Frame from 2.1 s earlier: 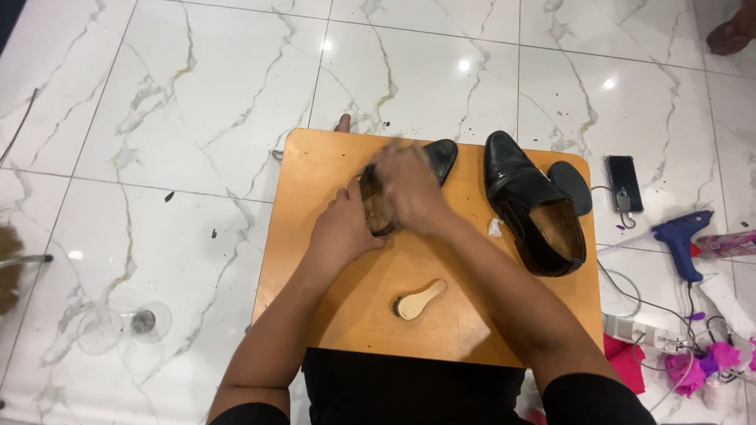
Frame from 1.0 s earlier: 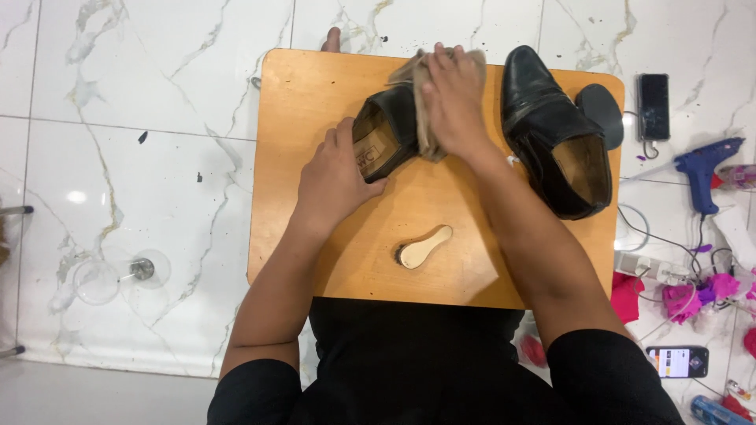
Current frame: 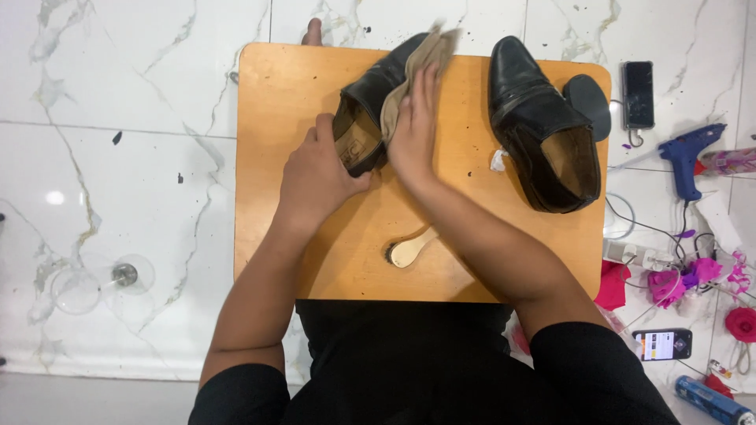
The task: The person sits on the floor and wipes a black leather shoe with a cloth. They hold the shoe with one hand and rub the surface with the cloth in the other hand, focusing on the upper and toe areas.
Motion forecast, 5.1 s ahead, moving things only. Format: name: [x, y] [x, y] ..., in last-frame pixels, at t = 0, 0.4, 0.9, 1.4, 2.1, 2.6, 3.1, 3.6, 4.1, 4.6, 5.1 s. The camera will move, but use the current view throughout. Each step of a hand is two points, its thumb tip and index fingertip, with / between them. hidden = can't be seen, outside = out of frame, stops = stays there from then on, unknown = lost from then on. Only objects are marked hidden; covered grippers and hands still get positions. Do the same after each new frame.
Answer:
black leather shoe: [378, 104] [356, 92] [367, 120] [381, 104] [399, 101] [392, 105] [391, 104] [387, 110] [390, 115] [418, 135] [393, 145]
tan cloth: [416, 78] [375, 98] [387, 77] [388, 83] [391, 89] [373, 91] [479, 66] [425, 98] [416, 86] [394, 125] [446, 102]
left hand: [367, 174]/[329, 122] [348, 160]/[315, 122] [340, 147]/[340, 138] [410, 195]/[333, 108] [338, 133]/[349, 108] [333, 129]/[347, 107] [331, 127]/[349, 106] [357, 148]/[353, 112] [352, 155]/[351, 113] [385, 211]/[377, 142] [358, 195]/[353, 121]
right hand: [408, 98]/[423, 64] [365, 115]/[374, 73] [367, 143]/[353, 111] [378, 121]/[384, 84] [402, 133]/[400, 140] [391, 140]/[391, 139] [536, 73]/[510, 62] [417, 82]/[454, 63] [388, 124]/[378, 114] [381, 165]/[368, 147] [466, 71]/[452, 101]

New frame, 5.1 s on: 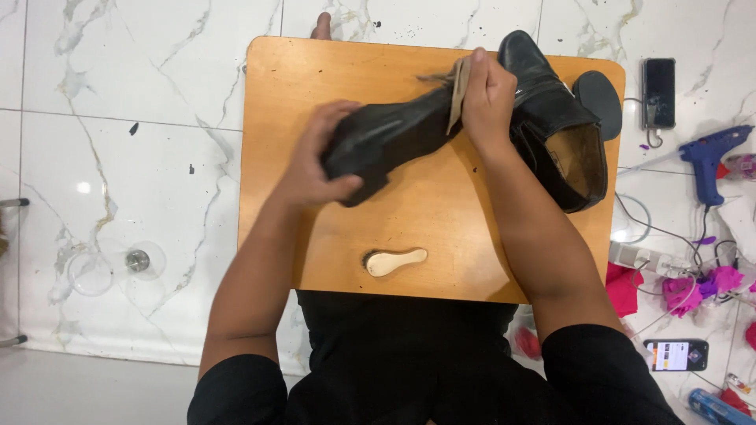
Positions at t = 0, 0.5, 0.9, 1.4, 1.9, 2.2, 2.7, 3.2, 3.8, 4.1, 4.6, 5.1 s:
black leather shoe: [399, 132] [400, 121] [375, 105] [372, 94] [388, 109] [396, 116] [397, 103] [398, 100] [404, 90] [401, 95] [399, 93] [410, 101]
tan cloth: [456, 87] [492, 62] [416, 69] [409, 77] [427, 87] [408, 97] [369, 98] [356, 102] [361, 116] [374, 115] [428, 71] [385, 128]
left hand: [360, 183]/[357, 107] [318, 145]/[333, 90] [308, 122]/[327, 90] [312, 116]/[332, 87] [331, 137]/[359, 98] [335, 142]/[360, 99] [324, 114]/[354, 94] [306, 121]/[364, 96] [358, 127]/[366, 94] [369, 138]/[368, 95] [357, 135]/[366, 93] [363, 151]/[370, 103]
right hand: [477, 54]/[463, 87] [526, 53]/[491, 36] [419, 88]/[410, 88] [411, 100]/[401, 81] [438, 79]/[433, 78] [389, 120]/[375, 103] [391, 131]/[372, 118] [375, 121]/[377, 108] [372, 148]/[373, 151] [376, 129]/[379, 125] [448, 69]/[447, 64] [390, 133]/[388, 126]

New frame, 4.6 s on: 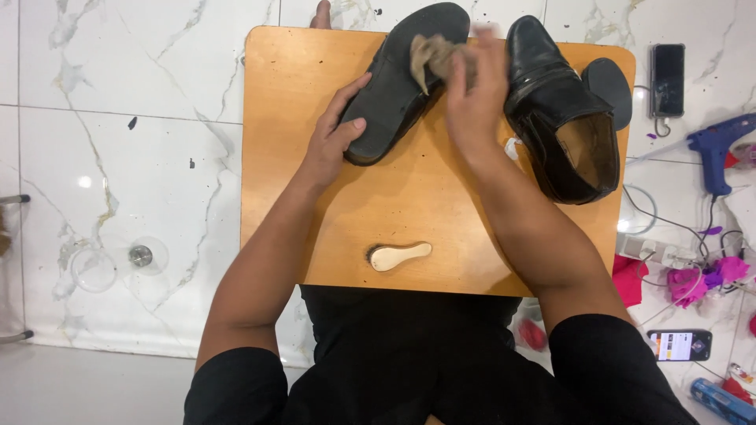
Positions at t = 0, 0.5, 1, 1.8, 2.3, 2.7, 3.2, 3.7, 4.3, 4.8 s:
black leather shoe: [404, 83] [416, 90] [413, 96] [408, 87] [412, 85] [410, 86] [408, 85] [405, 87] [410, 87] [413, 97]
tan cloth: [435, 59] [389, 118] [411, 109] [435, 56] [466, 47] [437, 51] [471, 31] [412, 80] [446, 48] [451, 48]
left hand: [361, 127]/[370, 82] [367, 144]/[374, 92] [394, 170]/[377, 93] [400, 170]/[363, 90] [388, 164]/[371, 88] [377, 154]/[366, 84] [373, 156]/[366, 82] [373, 153]/[363, 80] [377, 160]/[365, 84] [377, 170]/[374, 96]
right hand: [455, 57]/[455, 52] [394, 125]/[392, 116] [432, 89]/[417, 73] [424, 77]/[412, 67] [459, 40]/[454, 27] [433, 61]/[416, 57] [469, 51]/[455, 56] [419, 86]/[417, 71] [428, 72]/[412, 63] [427, 96]/[407, 79]

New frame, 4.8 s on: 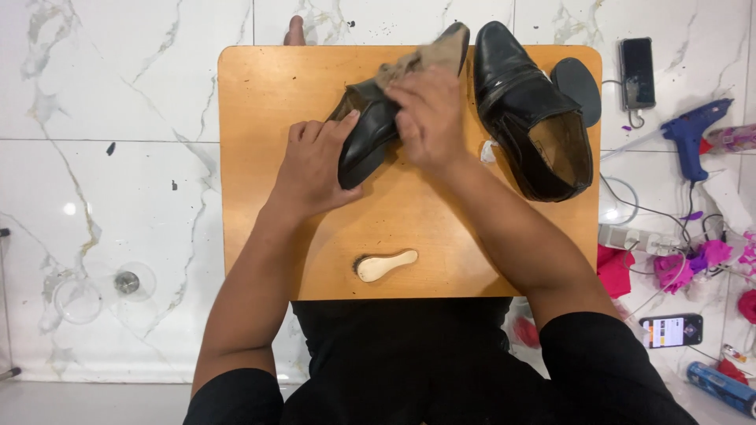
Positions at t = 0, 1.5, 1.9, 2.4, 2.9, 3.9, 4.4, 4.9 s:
black leather shoe: [392, 111] [388, 90] [384, 96] [386, 98] [384, 103] [381, 108] [371, 87] [374, 86]
tan cloth: [423, 64] [353, 83] [434, 35] [415, 39] [428, 40] [335, 103] [355, 91] [391, 66]
left hand: [362, 183]/[353, 113] [352, 147]/[366, 135] [347, 148]/[362, 136] [344, 148]/[362, 132] [346, 151]/[362, 133] [308, 125]/[340, 128] [320, 116]/[358, 109] [325, 124]/[359, 116]
right hand: [403, 111]/[384, 95] [369, 112]/[344, 104] [427, 48]/[440, 30] [424, 52]/[421, 41] [439, 74]/[415, 34] [375, 132]/[348, 122] [388, 121]/[382, 102] [410, 83]/[406, 72]

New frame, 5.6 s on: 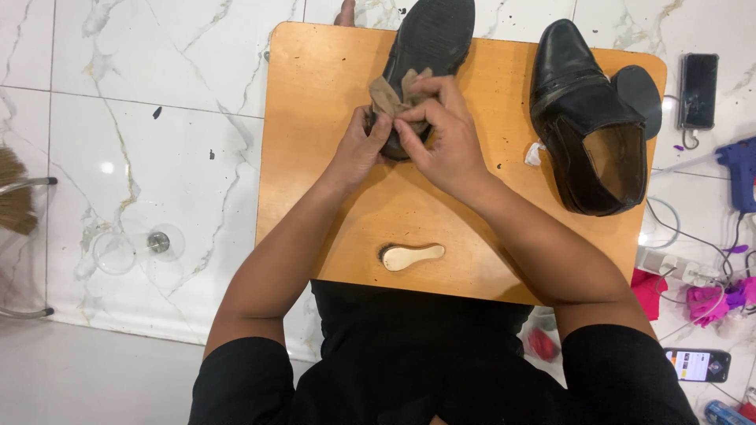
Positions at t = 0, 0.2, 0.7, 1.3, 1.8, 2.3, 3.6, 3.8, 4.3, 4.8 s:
black leather shoe: [421, 76] [420, 74] [424, 74] [433, 85] [428, 81] [416, 72] [432, 84] [424, 79] [420, 78] [413, 69]
tan cloth: [399, 97] [392, 106] [432, 74] [426, 80] [419, 106] [443, 71] [465, 45] [455, 47] [436, 75] [445, 65]
left hand: [381, 116]/[383, 116] [375, 103]/[380, 113] [370, 108]/[398, 109] [385, 126]/[388, 111] [383, 113]/[383, 114] [371, 110]/[371, 101] [354, 104]/[398, 124] [415, 145]/[369, 79] [412, 151]/[382, 81] [412, 155]/[389, 94]
right hand: [398, 121]/[401, 117] [392, 136]/[391, 131] [444, 95]/[434, 82] [423, 109]/[428, 110] [398, 141]/[401, 140] [449, 85]/[447, 87] [448, 80]/[457, 60] [453, 78]/[454, 72] [426, 115]/[426, 108] [435, 94]/[438, 85]

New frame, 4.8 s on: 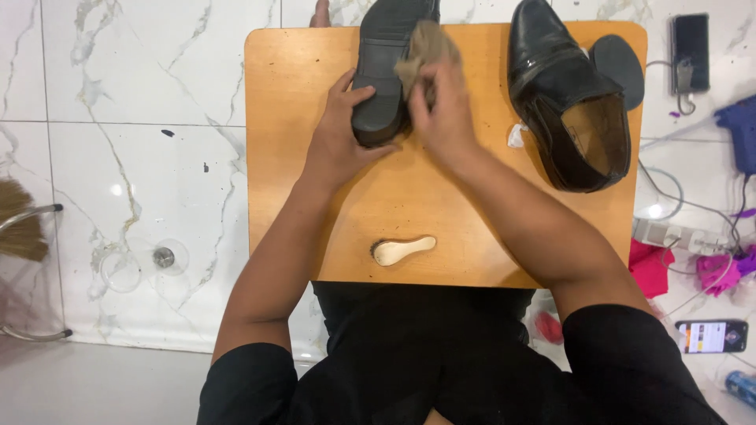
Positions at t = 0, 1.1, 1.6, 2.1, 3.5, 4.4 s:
black leather shoe: [392, 64] [397, 63] [399, 71] [397, 73] [422, 72] [419, 79]
tan cloth: [425, 57] [396, 111] [432, 70] [426, 62] [399, 109] [383, 107]
left hand: [399, 150]/[370, 91] [374, 130]/[361, 81] [342, 135]/[356, 96] [388, 159]/[352, 102] [386, 128]/[347, 77] [369, 122]/[343, 73]
right hand: [418, 87]/[420, 78] [398, 126]/[388, 98] [431, 108]/[423, 79] [422, 77]/[419, 58] [389, 132]/[385, 121] [372, 125]/[362, 103]

